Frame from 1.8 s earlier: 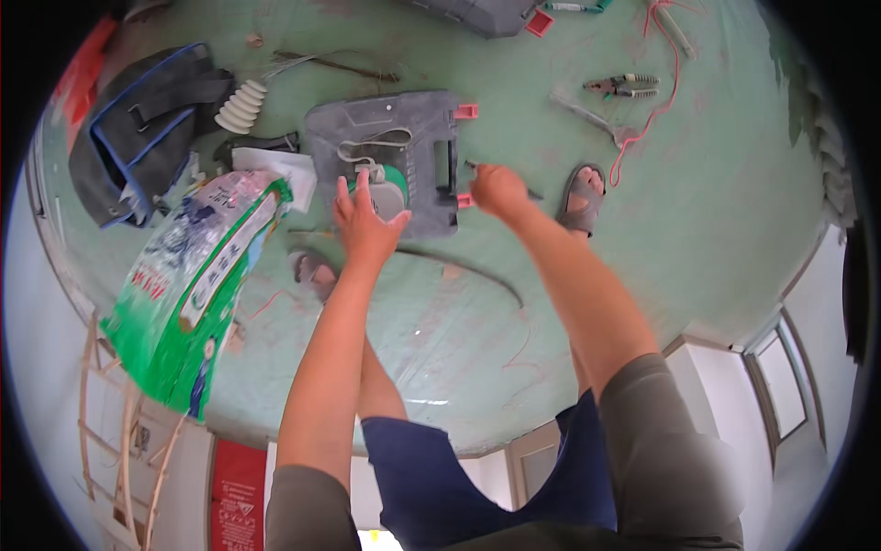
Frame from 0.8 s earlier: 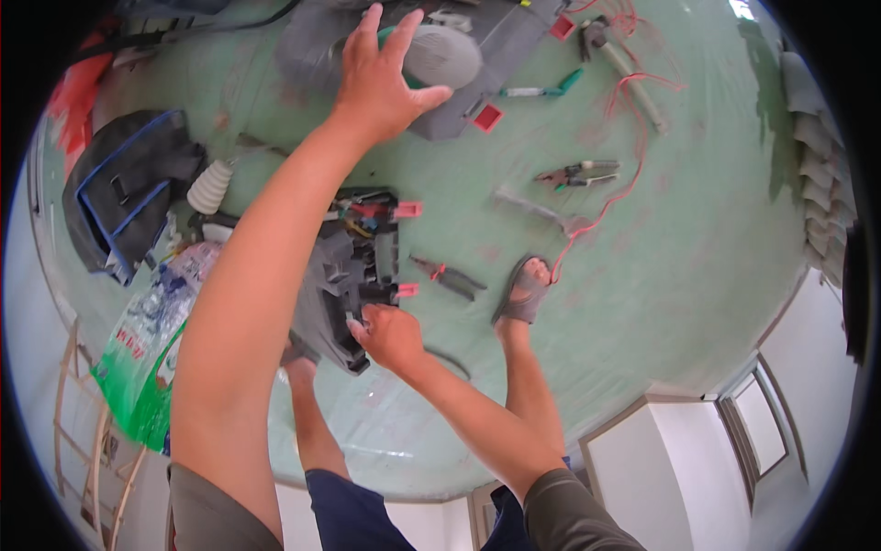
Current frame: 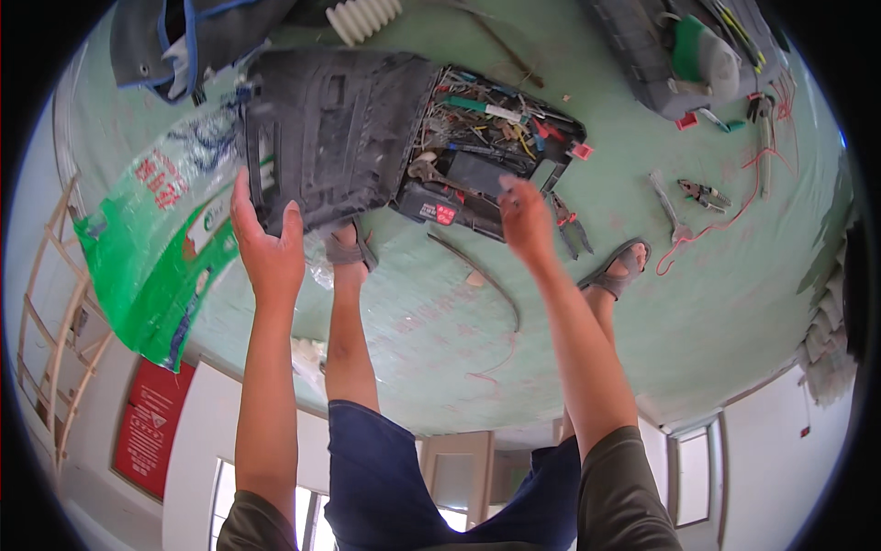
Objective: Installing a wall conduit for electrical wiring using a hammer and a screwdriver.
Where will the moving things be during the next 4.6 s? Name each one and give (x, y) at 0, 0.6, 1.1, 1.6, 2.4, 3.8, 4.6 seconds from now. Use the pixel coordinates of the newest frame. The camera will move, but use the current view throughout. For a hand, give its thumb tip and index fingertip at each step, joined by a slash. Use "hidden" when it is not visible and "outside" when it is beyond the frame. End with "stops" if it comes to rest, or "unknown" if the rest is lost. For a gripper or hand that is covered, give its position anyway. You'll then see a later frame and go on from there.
steel nail: hidden hidden hidden (422, 251) hidden hidden (324, 247)
steel nail: hidden hidden hidden hidden hidden (428, 268) (335, 244)
left hand: (289, 205)/(245, 173) (466, 326)/(463, 293) (425, 289)/(422, 261) (390, 255)/(414, 240) (378, 260)/(399, 252) (408, 267)/(430, 261) (320, 255)/(335, 268)
right hand: (504, 199)/(504, 183) (491, 122)/(480, 95) (468, 111)/(474, 106) (429, 250)/(427, 245) (478, 109)/(475, 101) (438, 290)/(432, 274) (470, 127)/(468, 94)

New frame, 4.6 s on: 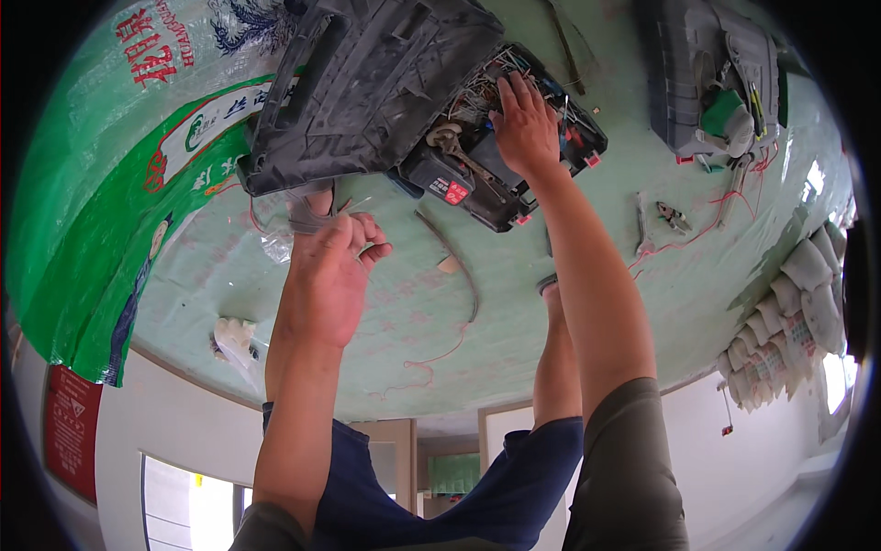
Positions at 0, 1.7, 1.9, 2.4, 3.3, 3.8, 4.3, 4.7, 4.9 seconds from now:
bundle of thin metal wires: (564, 44) (546, 22) (555, 25) (598, 114) (445, 247) (441, 252) (372, 220) (442, 242) (447, 229)
steel nail: (344, 207) (448, 236) (445, 231) (446, 212) hidden hidden hidden hidden hidden
steel nail: (361, 205) (448, 239) (445, 234) (446, 214) hidden hidden hidden hidden hidden
left hand: (337, 216)/(355, 237) (442, 247)/(467, 246) (441, 243)/(466, 242) (433, 226)/(465, 227) (435, 231)/(455, 220) (417, 222)/(437, 221) (336, 203)/(354, 198) (460, 249)/(470, 242) (477, 260)/(488, 246)
right hand: (498, 111)/(505, 80) (568, 65)/(573, 53) (567, 62)/(573, 57) (602, 145)/(589, 143) (516, 305)/(487, 288) (518, 303)/(506, 295) (605, 304)/(596, 303) (529, 284)/(524, 275) (492, 269)/(489, 264)

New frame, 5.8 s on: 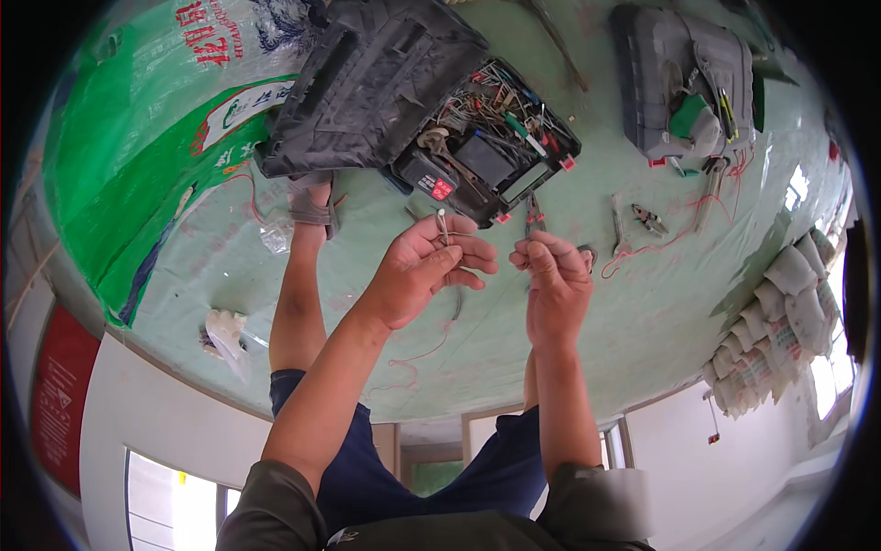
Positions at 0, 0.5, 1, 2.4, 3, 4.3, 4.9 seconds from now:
dark gray toolbox with red latches: (417, 117) (417, 117) (445, 113) (492, 154) stops
steel nail: (442, 226) (401, 223) hidden hidden hidden hidden hidden
steel nail: (445, 229) (404, 226) hidden hidden hidden hidden hidden
left hand: (456, 251)/(473, 224) (416, 239)/(425, 240) (487, 364)/(486, 365) unknown
right hand: (543, 241)/(536, 230) (366, 151)/(356, 144) (358, 151)/(358, 147) unknown

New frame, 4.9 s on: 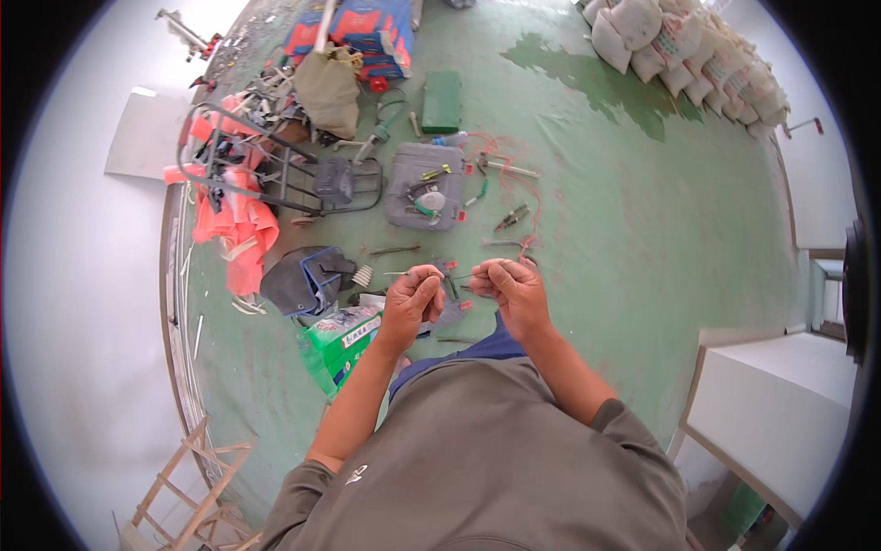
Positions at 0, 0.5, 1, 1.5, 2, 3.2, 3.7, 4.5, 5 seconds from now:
claw hammer: (505, 167) (505, 167) (508, 168) (525, 176) (568, 168) hidden outside outside outside
left hand: (436, 277)/(442, 275) (462, 296)/(463, 300) (516, 316)/(520, 315) (522, 323)/(526, 322) (502, 347)/(504, 346) (385, 531)/(379, 522) outside outside outside
right hand: (493, 265)/(478, 268) (546, 226)/(543, 225) (529, 182)/(526, 173) (549, 200)/(552, 200) (597, 206)/(600, 206) (360, 316)/(369, 315) (283, 545)/(281, 546) outside outside

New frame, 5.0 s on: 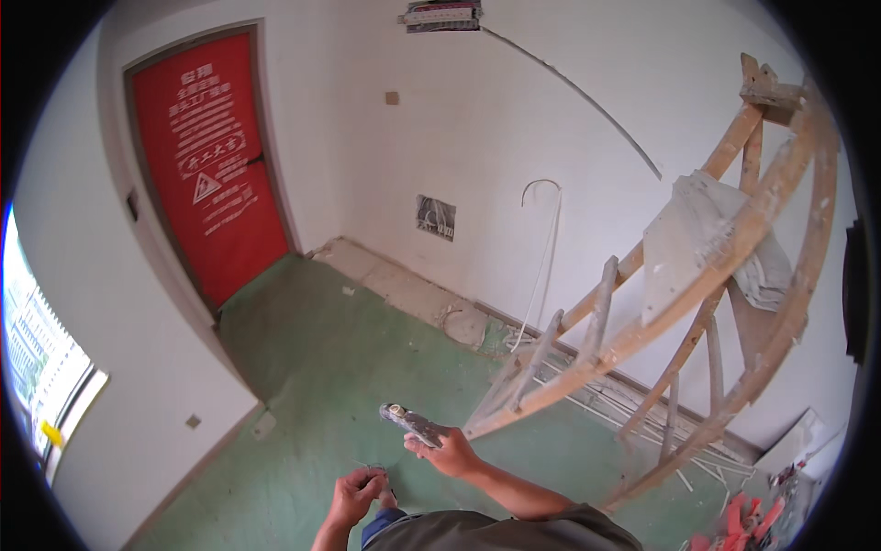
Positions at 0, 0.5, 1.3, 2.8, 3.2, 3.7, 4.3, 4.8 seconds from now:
claw hammer: (417, 428) (478, 308) (541, 168) (525, 67) (518, 46) (516, 43) (516, 48) (511, 50)
steel nail: hidden hidden (477, 76) (502, 39) (503, 39) (503, 39) (505, 39) hidden
steel nail: hidden (351, 262) (446, 80) (482, 37) stops
left hand: (381, 478)/(386, 476) (365, 278)/(366, 282) (457, 88)/(460, 92) (494, 47)/(492, 49) stops
right hand: (410, 441)/(410, 434) (468, 304)/(470, 311) (522, 181)/(526, 179) (524, 90)/(527, 77) (520, 69)/(521, 56) stops

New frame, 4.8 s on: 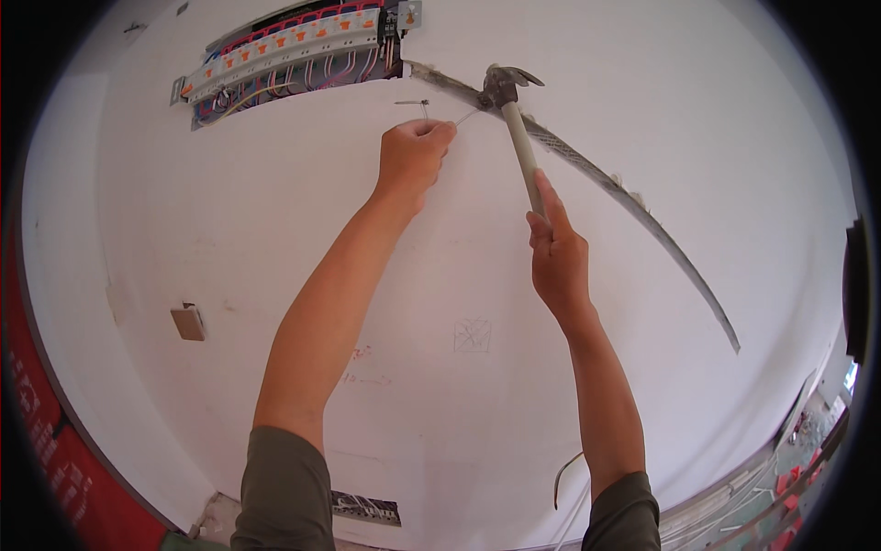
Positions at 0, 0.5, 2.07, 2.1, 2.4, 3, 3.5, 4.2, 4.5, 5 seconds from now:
claw hammer: (520, 142) (669, 361) (718, 448) (717, 448) (720, 439) (745, 391) (741, 404) (730, 394) (716, 381) (663, 496)
steel nail: (412, 102) (551, 282) (730, 337) (732, 336) (730, 338) (727, 338) (726, 339) (725, 339) hidden hidden
left hand: (457, 129)/(452, 140) (547, 304)/(546, 327) (715, 327)/(712, 327) (716, 327)/(712, 328) (715, 327)/(711, 329) (713, 328)/(709, 328) (712, 327)/(708, 329) (712, 325)/(707, 327) (713, 328)/(707, 329) (677, 427)/(677, 422)
right hand: (541, 224)/(543, 178) (614, 377)/(613, 358) (716, 458)/(713, 448) (713, 459)/(710, 450) (716, 450)/(708, 444) (738, 400)/(730, 397) (730, 401)/(722, 397) (722, 397)/(713, 397) (713, 388)/(704, 394) (656, 504)/(653, 508)

